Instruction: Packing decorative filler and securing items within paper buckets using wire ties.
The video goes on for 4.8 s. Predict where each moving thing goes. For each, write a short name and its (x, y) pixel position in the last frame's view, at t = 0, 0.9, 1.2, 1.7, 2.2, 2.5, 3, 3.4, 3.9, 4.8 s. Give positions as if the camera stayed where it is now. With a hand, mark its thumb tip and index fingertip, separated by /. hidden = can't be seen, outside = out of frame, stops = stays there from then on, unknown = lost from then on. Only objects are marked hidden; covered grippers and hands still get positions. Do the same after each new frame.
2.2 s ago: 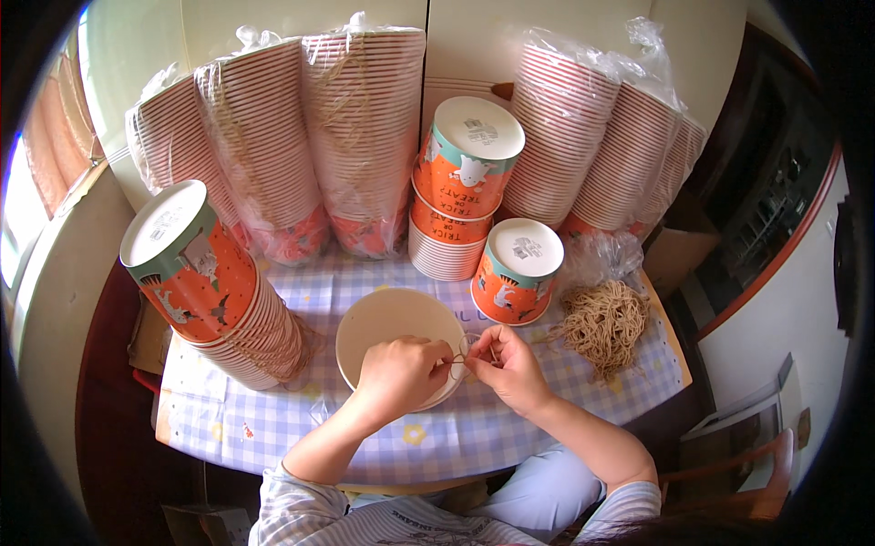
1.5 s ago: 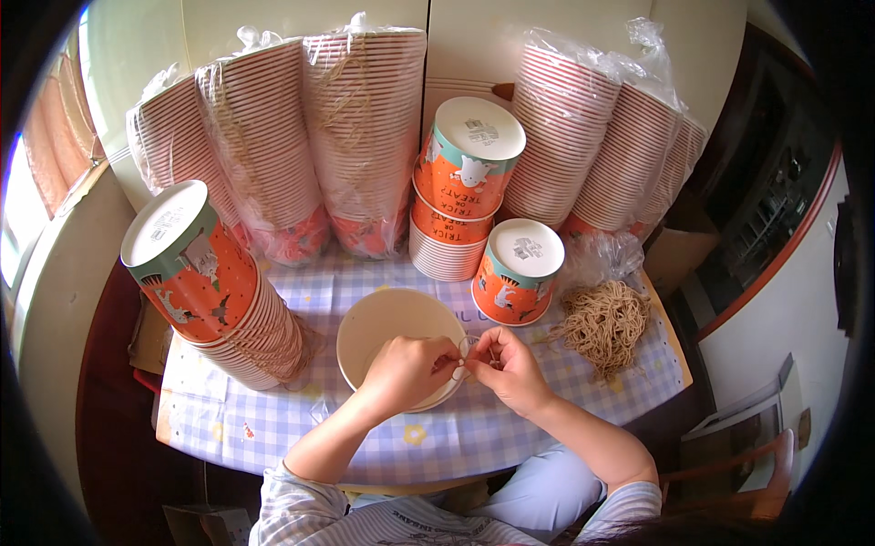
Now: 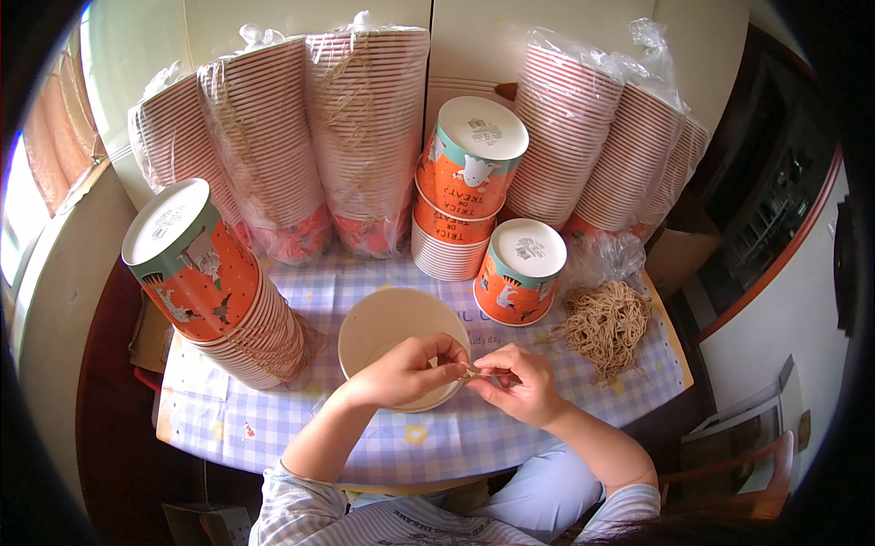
left hand: (463, 371)/(465, 371) (463, 381)/(466, 369) (462, 373)/(458, 371) (457, 361)/(457, 360) (463, 379)/(465, 364) (456, 372)/(461, 361) (462, 365)/(459, 358) (461, 357)/(460, 351) (455, 350)/(452, 345) (445, 344)/(441, 340)
right hand: (470, 385)/(479, 364) (481, 366)/(485, 359) (481, 361)/(482, 358) (476, 364)/(476, 359) (480, 361)/(481, 358) (479, 362)/(479, 356) (477, 363)/(476, 358) (473, 362)/(472, 359) stops

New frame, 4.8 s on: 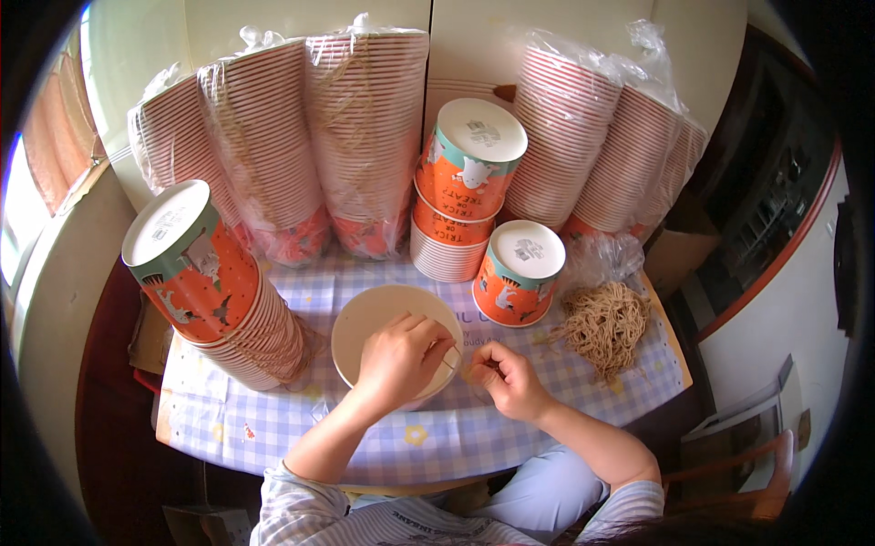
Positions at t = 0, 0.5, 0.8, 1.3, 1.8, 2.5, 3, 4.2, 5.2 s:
orange Halloween paper bucket: (395, 340) (411, 348) (411, 317) (413, 304) (413, 304) (413, 304) (413, 304) (444, 301) (456, 324)
piece of tan twine: (461, 370) (490, 343) (490, 343) (462, 366) (466, 369) (464, 375) (472, 379) (496, 397) (441, 314)
left hand: (445, 345)/(441, 341) (372, 310)/(372, 294) (353, 290)/(357, 272) (387, 307)/(390, 296) (465, 379)/(472, 382) (467, 387)/(469, 390) (482, 411)/(479, 415) (494, 471)/(495, 466) (343, 307)/(349, 299)
right hand: (473, 369)/(473, 368) (505, 338)/(505, 339) (500, 348)/(498, 348) (464, 396)/(460, 396) (470, 391)/(472, 383) (467, 379)/(467, 376) (467, 355)/(468, 354) (484, 331)/(482, 330) (538, 330)/(517, 324)

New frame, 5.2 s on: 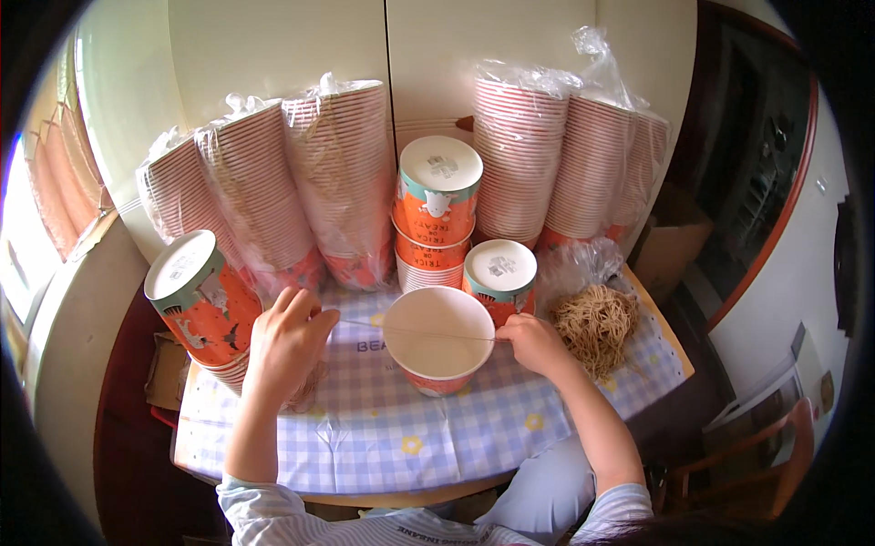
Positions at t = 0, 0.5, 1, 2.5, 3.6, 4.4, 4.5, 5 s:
orange Halloween paper bucket: (437, 340) (458, 346) (456, 348) (467, 347) (470, 345) (456, 347) (455, 346) (450, 355)
piece of tan twine: (417, 330) (421, 321) (421, 335) (424, 344) (431, 346) (414, 356) (414, 355) (419, 373)
left hand: (328, 328)/(331, 321) (336, 319)/(328, 320) (388, 332)/(391, 335) (414, 350)/(413, 342) (427, 354)/(423, 346) (401, 353)/(401, 353) (400, 354)/(400, 355) (409, 373)/(417, 372)
right hand: (517, 338)/(496, 335) (530, 320)/(513, 321) (472, 327)/(465, 320) (444, 352)/(437, 347) (439, 352)/(434, 347) (428, 358)/(426, 359) (427, 361)/(425, 361) (430, 366)/(426, 367)

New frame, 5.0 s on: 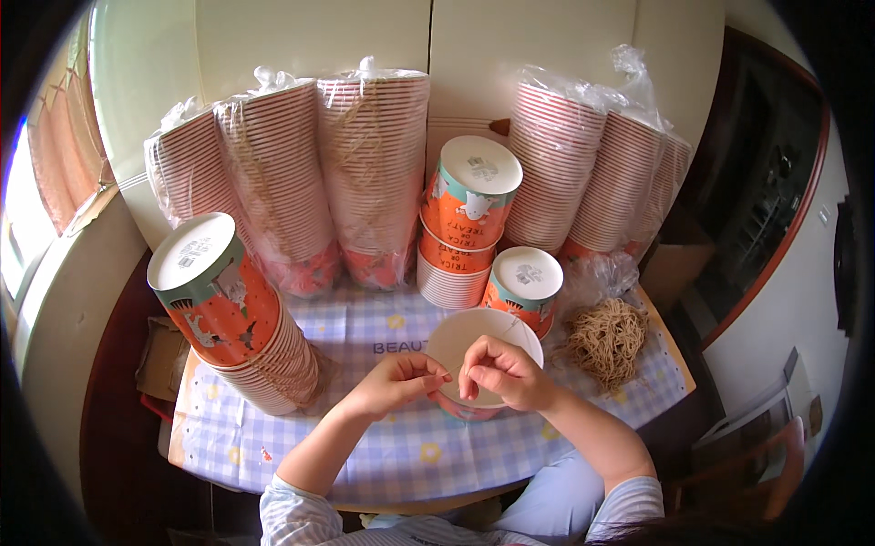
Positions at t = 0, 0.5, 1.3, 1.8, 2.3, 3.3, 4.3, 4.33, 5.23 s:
piece of tan twine: (455, 381) (454, 377) (446, 370) (443, 365) (449, 374) stops
left hand: (441, 380)/(447, 379) (451, 389)/(454, 389) (435, 364)/(437, 368) (426, 360)/(428, 360) (427, 371)/(428, 354) (449, 378)/(443, 377) (449, 381)/(444, 369) (448, 381)/(443, 367) (437, 380)/(435, 355)
right hand: (471, 376)/(467, 376) (469, 359)/(459, 346) (450, 381)/(451, 356) (452, 380)/(453, 376) (453, 379)/(456, 376) (455, 377)/(456, 373) (457, 382)/(459, 375) (457, 382)/(460, 375) (453, 374)/(452, 365)

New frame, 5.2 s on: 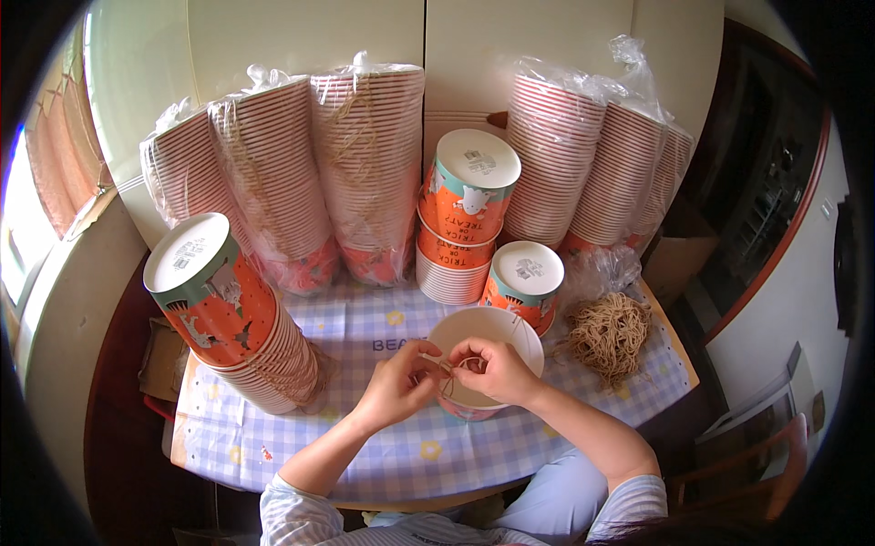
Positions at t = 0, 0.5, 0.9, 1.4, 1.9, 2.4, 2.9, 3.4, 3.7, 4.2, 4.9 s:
left hand: (436, 377)/(434, 352) (437, 367)/(439, 353) (440, 370)/(442, 364) (436, 364)/(437, 366) (434, 362)/(434, 364) (432, 358)/(437, 360) (436, 366)/(443, 362) (431, 359)/(435, 359) (433, 361)/(435, 361) (440, 367)/(442, 366) (448, 378)/(447, 377)

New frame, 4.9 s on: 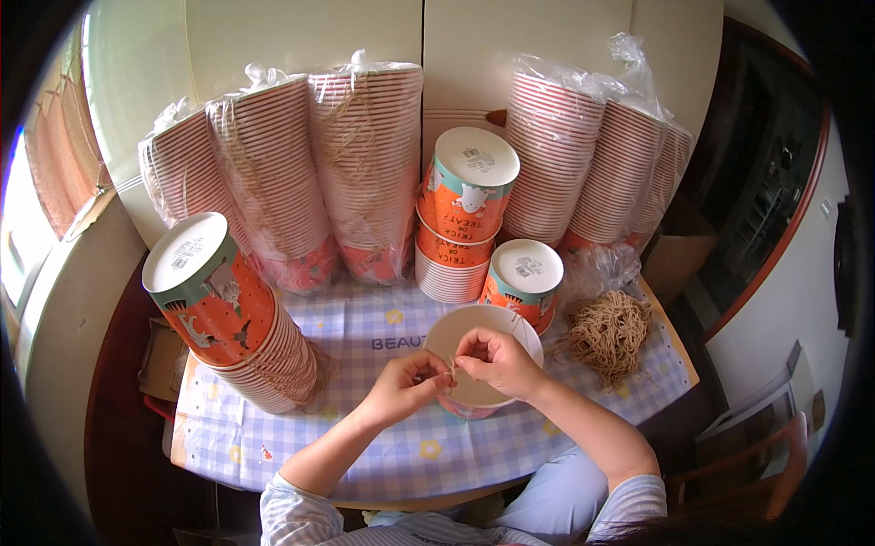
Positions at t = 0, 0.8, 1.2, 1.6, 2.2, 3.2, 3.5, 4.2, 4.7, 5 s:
left hand: (447, 376)/(447, 376) (444, 373)/(445, 371) (423, 361)/(420, 357) (428, 366)/(420, 358) (446, 374)/(445, 370) (435, 368)/(433, 363) (431, 364)/(429, 361) (432, 372)/(434, 365) (429, 367)/(428, 365) (425, 364)/(425, 360)

